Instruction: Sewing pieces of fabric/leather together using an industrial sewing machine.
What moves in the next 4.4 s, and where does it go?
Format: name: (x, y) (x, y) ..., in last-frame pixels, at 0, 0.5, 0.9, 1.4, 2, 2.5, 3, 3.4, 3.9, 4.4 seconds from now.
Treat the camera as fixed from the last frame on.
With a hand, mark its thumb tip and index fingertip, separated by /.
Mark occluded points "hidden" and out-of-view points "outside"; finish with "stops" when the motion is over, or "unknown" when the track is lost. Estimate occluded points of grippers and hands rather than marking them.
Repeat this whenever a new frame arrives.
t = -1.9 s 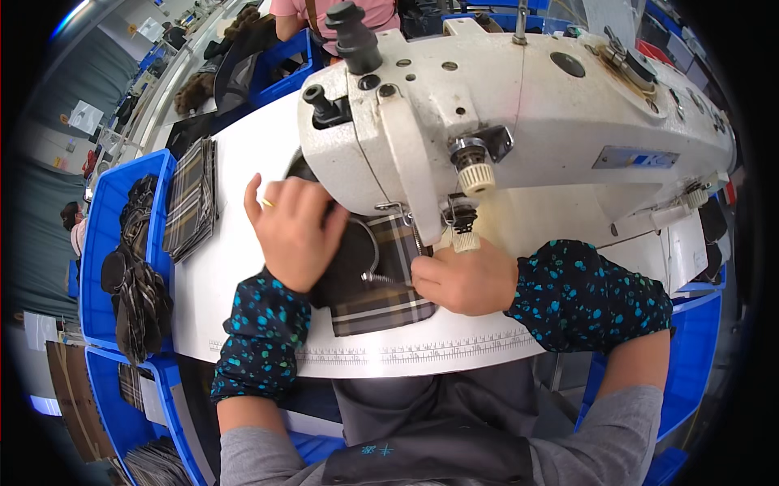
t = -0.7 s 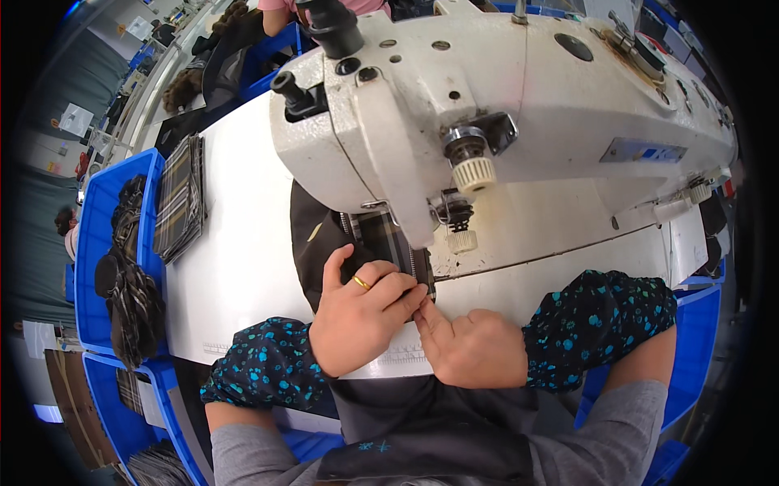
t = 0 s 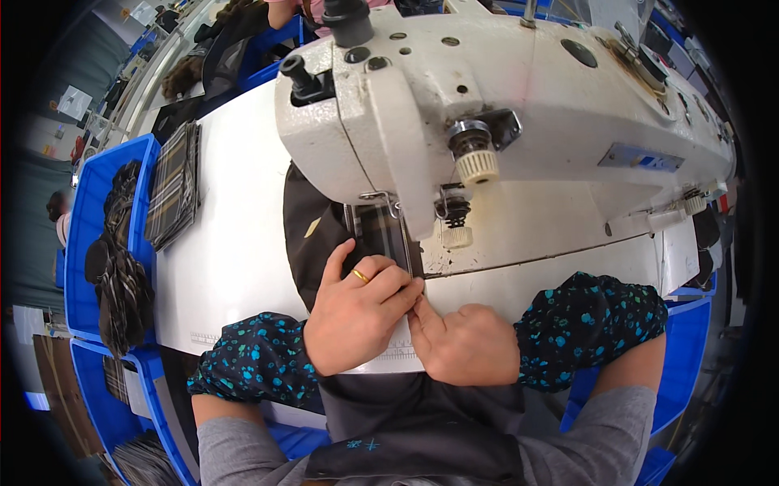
dark pouch with zipper and attached plaid panel: (347, 241) (322, 202) (319, 201) (318, 202) (314, 212) (302, 219) (302, 224) (306, 238) (311, 235) (302, 246)
left hand: (396, 307)/(417, 284) (390, 252)/(406, 228) (383, 262)/(395, 237) (381, 264)/(398, 239) (383, 261)/(401, 230) (391, 261)/(400, 226) (385, 260)/(403, 228) (398, 269)/(404, 219) (367, 282)/(390, 237) (385, 269)/(405, 242)
right hand: (433, 332)/(425, 312) (423, 280)/(411, 254) (421, 282)/(403, 260) (420, 285)/(400, 266) (418, 279)/(398, 259) (424, 267)/(408, 241) (416, 270)/(405, 255) (425, 267)/(414, 248) (411, 291)/(400, 271) (416, 305)/(417, 279)

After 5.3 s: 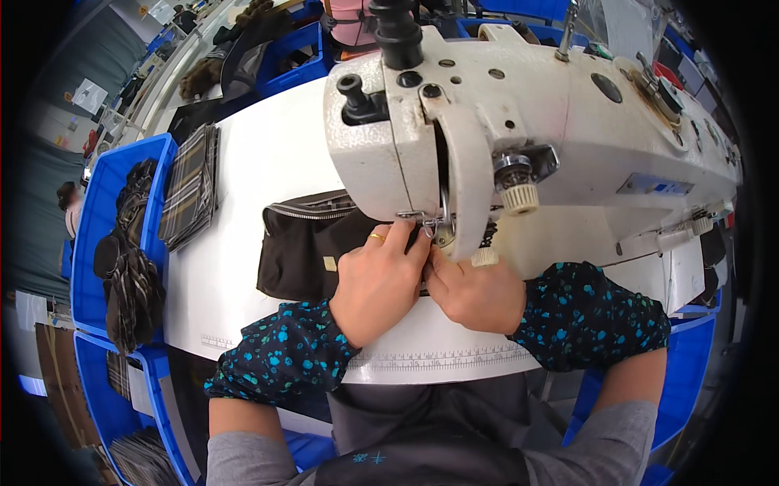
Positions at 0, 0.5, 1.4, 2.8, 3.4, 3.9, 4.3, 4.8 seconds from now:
dark pouch with zipper and attached plaid panel: (326, 249) (328, 251) (317, 228) (315, 223) (308, 219) (315, 239) (362, 311) (366, 316)
left hand: (411, 268)/(421, 233) (405, 286)/(422, 263) (404, 255)/(417, 239) (403, 251)/(414, 233) (383, 250)/(409, 233) (390, 264)/(415, 235) (376, 254)/(409, 231) (408, 258)/(406, 238)
right hand: (444, 286)/(433, 267) (446, 305)/(437, 284) (443, 287)/(433, 263) (442, 297)/(436, 278) (442, 299)/(436, 278) (440, 298)/(435, 278) (427, 301)/(419, 282) (426, 316)/(419, 299)

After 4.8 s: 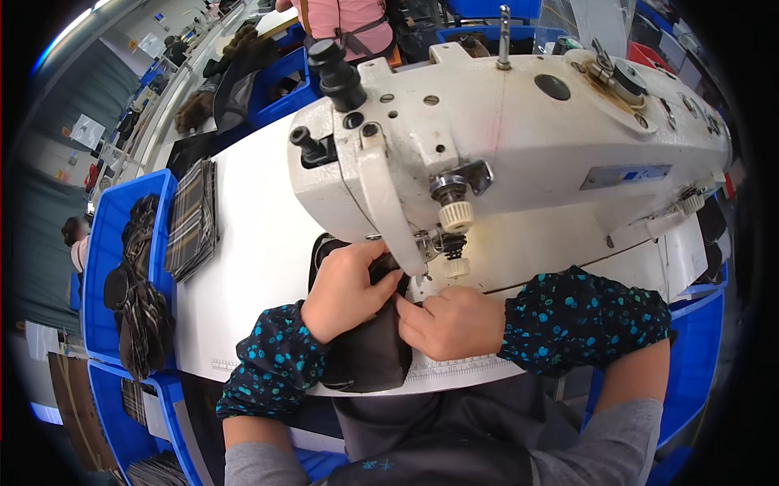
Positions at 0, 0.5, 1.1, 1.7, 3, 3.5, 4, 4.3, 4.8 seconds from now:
dark pouch with zipper and attached plaid panel: (363, 330) (365, 327) (372, 327) (378, 340) (369, 316) (362, 317) (361, 312) (365, 309) (362, 284)
left hand: (397, 273)/(394, 254) (400, 270)/(394, 248) (395, 269)/(400, 250) (405, 282)/(411, 265) (316, 331)/(297, 300) (376, 402)/(388, 376) (388, 400)/(403, 384) (398, 374)/(405, 339) (422, 338)/(426, 297)
right hand: (421, 327)/(413, 311) (427, 338)/(420, 317) (434, 367)/(428, 352) (435, 355)/(432, 338) (446, 377)/(463, 372) (432, 388)/(434, 384) (432, 397)/(432, 385) (436, 401)/(435, 384) (440, 375)/(445, 357)

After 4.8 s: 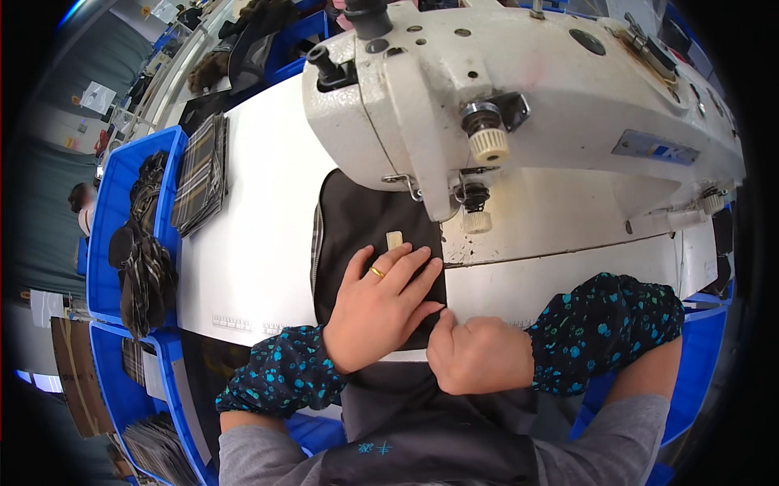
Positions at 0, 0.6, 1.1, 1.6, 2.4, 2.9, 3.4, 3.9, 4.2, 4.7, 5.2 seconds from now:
dark pouch with zipper and attached plaid panel: (371, 243) (353, 201) (367, 211) (360, 203) (326, 167) (528, 293) (657, 351) (660, 363) hidden hidden hidden
flat plaid fabric panel: (200, 173) (200, 173) (200, 173) (200, 173) (200, 173) (200, 173) (200, 173) (200, 173) (200, 173) (199, 164) (320, 256)
left hand: (430, 306)/(438, 262) (418, 245)/(421, 221) (403, 274)/(418, 259) (405, 257)/(419, 238) (387, 229)/(403, 203) (421, 333)/(425, 323) (395, 287)/(393, 276) (386, 310)/(383, 289) (221, 196)/(221, 190) (204, 185)/(205, 189) (309, 246)/(309, 235)
right hand: (446, 347)/(452, 328) (442, 278)/(444, 262) (460, 270)/(445, 253) (454, 258)/(461, 257) (443, 242)/(448, 237) (546, 312)/(538, 282) (664, 346)/(677, 326) (665, 341)/(670, 333) (653, 311)/(662, 285) (451, 310)/(432, 291) (429, 307)/(417, 267)

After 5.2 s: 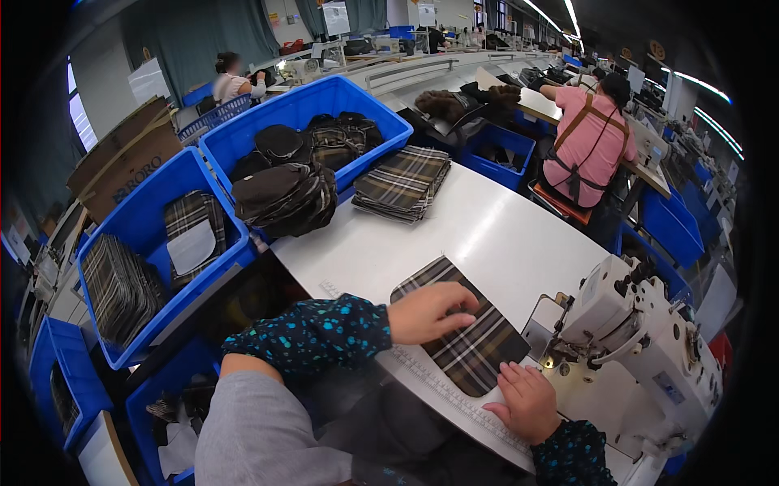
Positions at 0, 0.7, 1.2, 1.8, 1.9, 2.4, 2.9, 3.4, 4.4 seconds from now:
flat plaid fabric panel: (463, 326) (456, 329) (464, 340) (474, 339) (474, 339) (474, 339) (474, 339) (489, 350) (477, 354)
zippered plaid pouch piece with dark lining: (278, 148) (277, 150) (374, 236) (402, 438) (413, 451) (421, 464) (419, 399) (457, 341) (457, 340)
left hand: (468, 314)/(467, 307) (255, 122)/(250, 129) (235, 141)/(256, 150) (330, 349)/(332, 382) (379, 392)/(377, 412) (434, 457)/(429, 460) (289, 350)/(308, 333) (499, 329)/(495, 313) (510, 347)/(513, 338)
right hand: (482, 410)/(499, 380) (481, 398)/(498, 373) (489, 408)/(499, 374) (480, 427)/(477, 430) (471, 433)/(471, 437) (462, 453)/(463, 457) (504, 457)/(504, 446) (486, 408)/(487, 396) (481, 421)/(481, 407)

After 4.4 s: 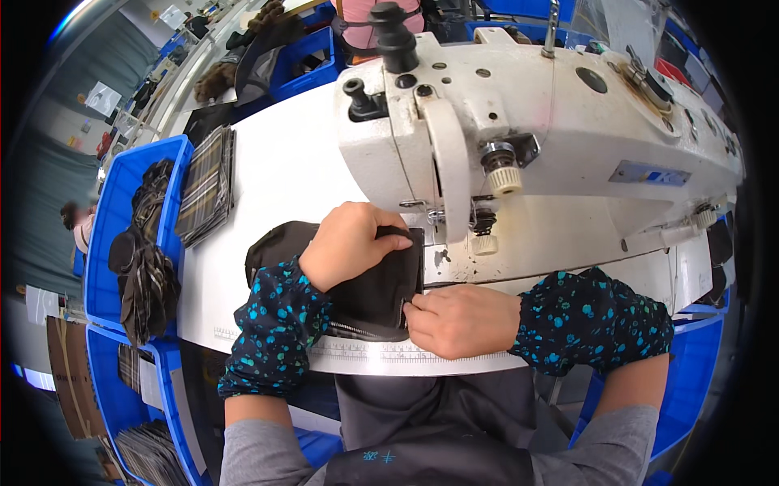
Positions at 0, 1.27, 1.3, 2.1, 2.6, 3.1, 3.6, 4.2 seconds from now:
flat plaid fabric panel: (359, 292) hidden hidden hidden hidden (342, 288) (318, 289) (321, 296)
zippered plaid pouch piece with dark lining: (347, 282) (354, 291) (354, 291) (354, 277) (353, 265) (345, 246) (352, 241) (354, 245)
left hand: (403, 245)/(400, 232) (410, 245)/(404, 242) (410, 245)/(403, 242) (419, 231)/(413, 224) (422, 217)/(421, 212) (422, 291)/(423, 258) (411, 296)/(429, 267) (418, 305)/(439, 271)
right hand: (438, 338)/(425, 326) (439, 315)/(434, 293) (439, 314)/(434, 292) (446, 295)/(441, 277) (452, 285)/(447, 265) (460, 282)/(445, 257) (449, 313)/(443, 294) (453, 326)/(445, 306)

